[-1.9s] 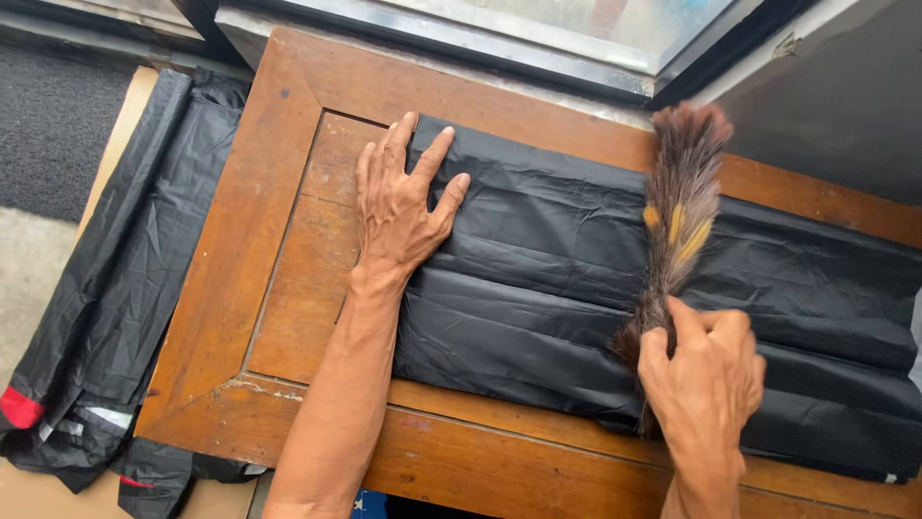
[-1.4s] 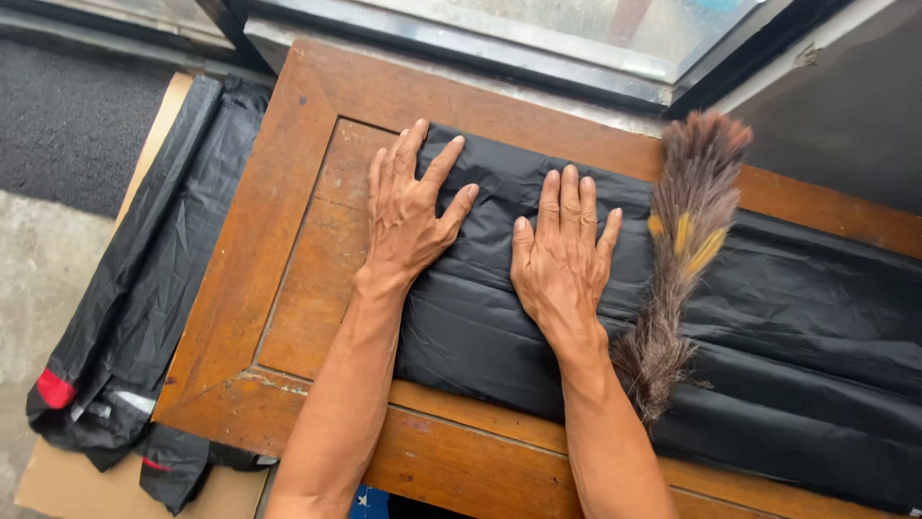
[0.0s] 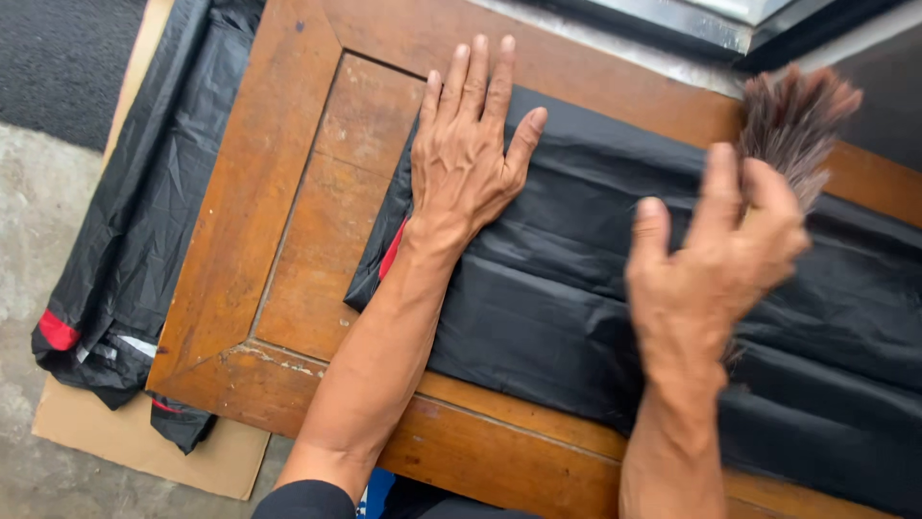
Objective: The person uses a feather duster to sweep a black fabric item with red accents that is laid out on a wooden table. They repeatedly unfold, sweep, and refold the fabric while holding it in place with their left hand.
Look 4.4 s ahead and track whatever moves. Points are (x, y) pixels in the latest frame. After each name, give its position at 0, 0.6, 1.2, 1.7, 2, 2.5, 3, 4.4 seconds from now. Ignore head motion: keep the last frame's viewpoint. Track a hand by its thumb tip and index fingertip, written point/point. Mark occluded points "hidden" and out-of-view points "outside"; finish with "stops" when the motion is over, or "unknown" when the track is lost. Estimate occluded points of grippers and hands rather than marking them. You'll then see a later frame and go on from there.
brown feather duster: (785, 159) (528, 193) (852, 314) (811, 297) (871, 338) (874, 333) (756, 359) outside
black fabric with reflective stripe: (706, 310) (713, 305) (696, 298) (658, 289) (645, 288) (641, 291) (636, 293) (693, 339)
left hand: (540, 115)/(508, 43) (543, 145)/(530, 88) (572, 156)/(551, 68) (524, 151)/(496, 59) (529, 166)/(525, 48) (717, 284)/(733, 204) (685, 270)/(712, 213) (516, 398)/(551, 386)
right hand: (645, 204)/(723, 148) (530, 225)/(547, 161) (841, 330)/(879, 295) (795, 322)/(813, 280) (848, 355)/(883, 323) (850, 349)/(872, 313) (698, 369)/(716, 330) outside/(892, 498)

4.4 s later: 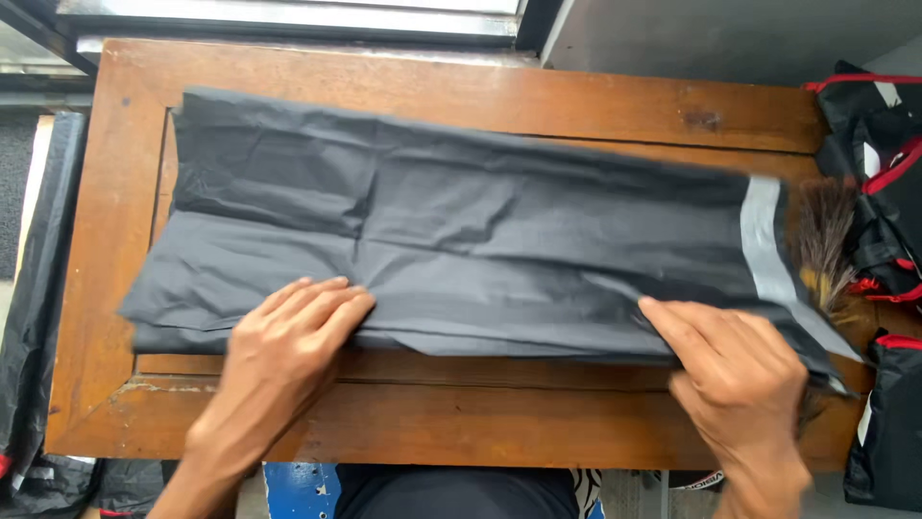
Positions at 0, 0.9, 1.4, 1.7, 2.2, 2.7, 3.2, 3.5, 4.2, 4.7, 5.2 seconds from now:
brown feather duster: (824, 285) (824, 285) (824, 285) (811, 289) (817, 250) (723, 227) (674, 247) (753, 356) (630, 277) (611, 203) (585, 196)
black fabric with reflective stripe: (483, 238) (414, 261) (427, 255) (427, 256) (440, 251) (441, 256) (442, 254) (438, 250) (459, 250) (449, 239) (445, 238)
left hand: (340, 321)/(366, 303) (367, 159)/(361, 125) (466, 195)/(473, 135) (568, 293)/(573, 205) (574, 303)/(587, 207) (576, 306)/(572, 190) (574, 303)/(570, 191) (578, 306)/(571, 191) (506, 225)/(498, 156) (453, 212)/(439, 161) (450, 211)/(436, 158)
right hand: (708, 370)/(647, 302) (551, 213)/(581, 148) (622, 227)/(660, 171) (774, 372)/(830, 338) (735, 354)/(780, 323) (685, 300)/(698, 265) (647, 335)/(658, 297) (719, 427)/(730, 394) (612, 374)/(625, 333) (622, 268)/(625, 237) (592, 271)/(602, 232)

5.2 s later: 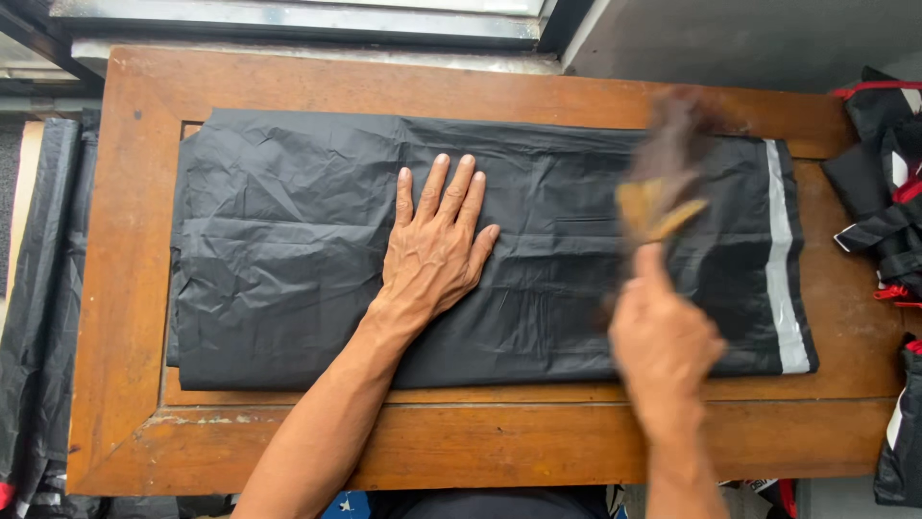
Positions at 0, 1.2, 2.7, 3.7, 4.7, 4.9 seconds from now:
brown feather duster: (651, 219) (585, 318) (588, 216) (542, 277) (456, 216) (305, 225)
black fabric with reflective stripe: (490, 257) (499, 253) (488, 253) (481, 259) (516, 254) (522, 255)
left hand: (494, 229)/(481, 175) (500, 229)/(486, 175) (497, 223)/(474, 162) (264, 220)/(214, 165) (246, 187)/(258, 148) (246, 188)/(250, 144)
right hand: (639, 287)/(647, 246) (580, 408)/(568, 362) (592, 297)/(598, 247) (567, 357)/(573, 303) (472, 280)/(486, 228) (351, 292)/(343, 236)

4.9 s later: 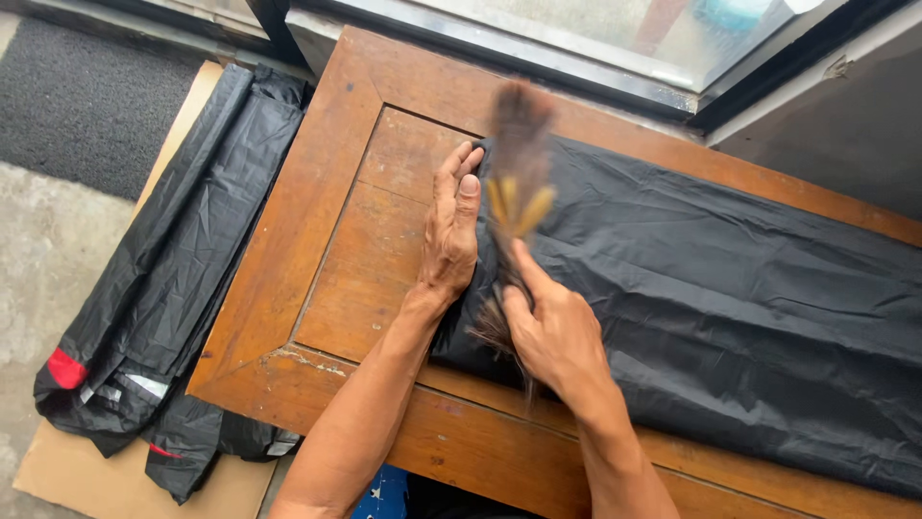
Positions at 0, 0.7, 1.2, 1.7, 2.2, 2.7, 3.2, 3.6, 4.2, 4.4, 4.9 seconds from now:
brown feather duster: (513, 223) (590, 249) (483, 279) (717, 349) (496, 302) (734, 371) (766, 364) (685, 267) (732, 324) (769, 380) (744, 377)
black fabric with reflective stripe: (706, 310) (697, 304) (704, 301) (710, 305) (718, 302) (736, 306) (683, 312) (689, 305) (698, 315) (700, 315) (685, 316)
left hand: (468, 178)/(469, 141) (469, 182)/(469, 148) (472, 181)/(472, 145) (582, 207)/(563, 161) (553, 177)/(542, 154) (582, 204)/(556, 147) (542, 217)/(512, 142) (617, 241)/(630, 196) (677, 288)/(701, 232) (711, 301)/(711, 239) (682, 300)/(680, 256)
right hand: (510, 294)/(511, 242) (595, 334)/(603, 287) (456, 375)/(474, 314) (673, 430)/(708, 386) (454, 402)/(477, 337) (702, 464)/(725, 408) (710, 448)/(754, 405) (701, 353)/(690, 298) (735, 406)/(745, 366) (774, 469)/(789, 431) (767, 470)/(768, 434)

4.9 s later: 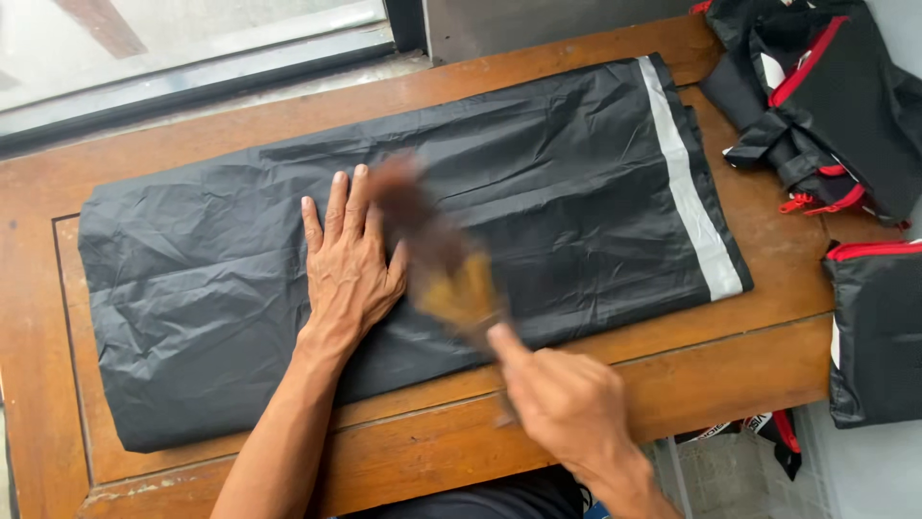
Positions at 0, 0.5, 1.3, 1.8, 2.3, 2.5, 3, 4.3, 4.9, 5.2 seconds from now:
brown feather duster: (458, 288) (585, 214) (422, 220) (599, 166) (591, 151) (478, 216) (482, 247) (679, 177) stops
black fabric with reflective stripe: (418, 252) (391, 265) (371, 273) (345, 273) (339, 275) (355, 272) (353, 273) (352, 268) (342, 267) (335, 271)
left hand: (401, 241)/(378, 202) (390, 245)/(352, 192) (386, 253)/(351, 201) (399, 231)/(368, 179) (471, 210)/(446, 157) (443, 232)/(439, 191) (453, 229)/(440, 171) (434, 189)/(417, 137) (428, 180)/(414, 137) (423, 180)/(412, 139)
right hand: (514, 360)/(498, 328) (597, 297)/(607, 248) (490, 292)/(466, 253) (604, 234)/(602, 197) (608, 218)/(606, 182) (534, 288)/(512, 247) (515, 334)/(507, 290) (376, 187)/(406, 127) (434, 194)/(486, 115) (494, 235)/(529, 167)

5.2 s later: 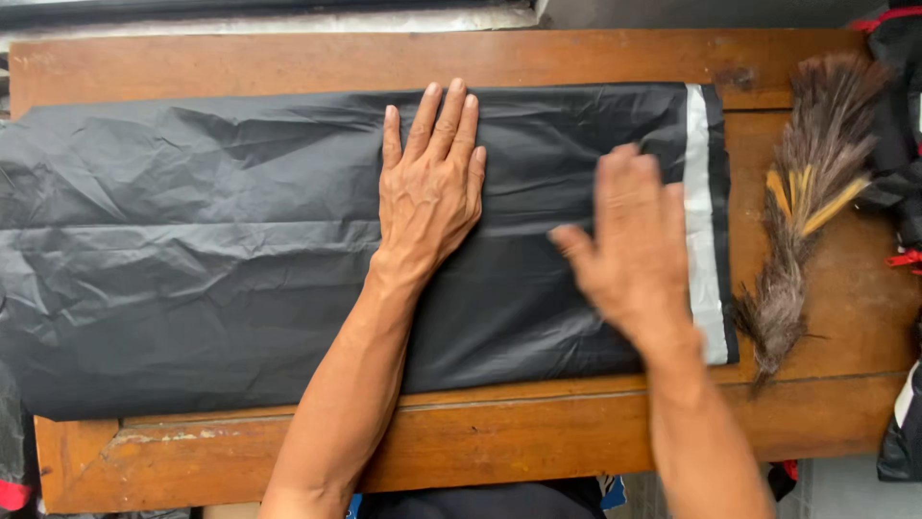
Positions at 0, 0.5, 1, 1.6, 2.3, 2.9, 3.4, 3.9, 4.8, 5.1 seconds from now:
brown feather duster: (801, 209) (801, 209) (801, 209) (841, 217) (416, 206) (812, 224) (791, 243) stops
black fabric with reflective stripe: (360, 245) (356, 242) (334, 241) (413, 232) (415, 233) (389, 229) (387, 225) (408, 217) (406, 219) (425, 210)
left hand: (479, 150)/(475, 96) (461, 144)/(454, 87) (439, 138)/(430, 81) (535, 129)/(516, 62) (386, 165)/(380, 101) (387, 159)/(369, 91) (397, 166)/(369, 82) (388, 148)/(357, 72) (382, 274)/(361, 217) (388, 277)/(366, 215)
right hand: (557, 236)/(610, 156) (387, 375)/(427, 284) (599, 329)/(659, 260) (819, 315)/(826, 277) (444, 296)/(426, 240) (782, 294)/(789, 254) (256, 154)/(318, 54) (572, 84)/(645, 17) (312, 385)/(342, 278) (480, 307)/(532, 223)

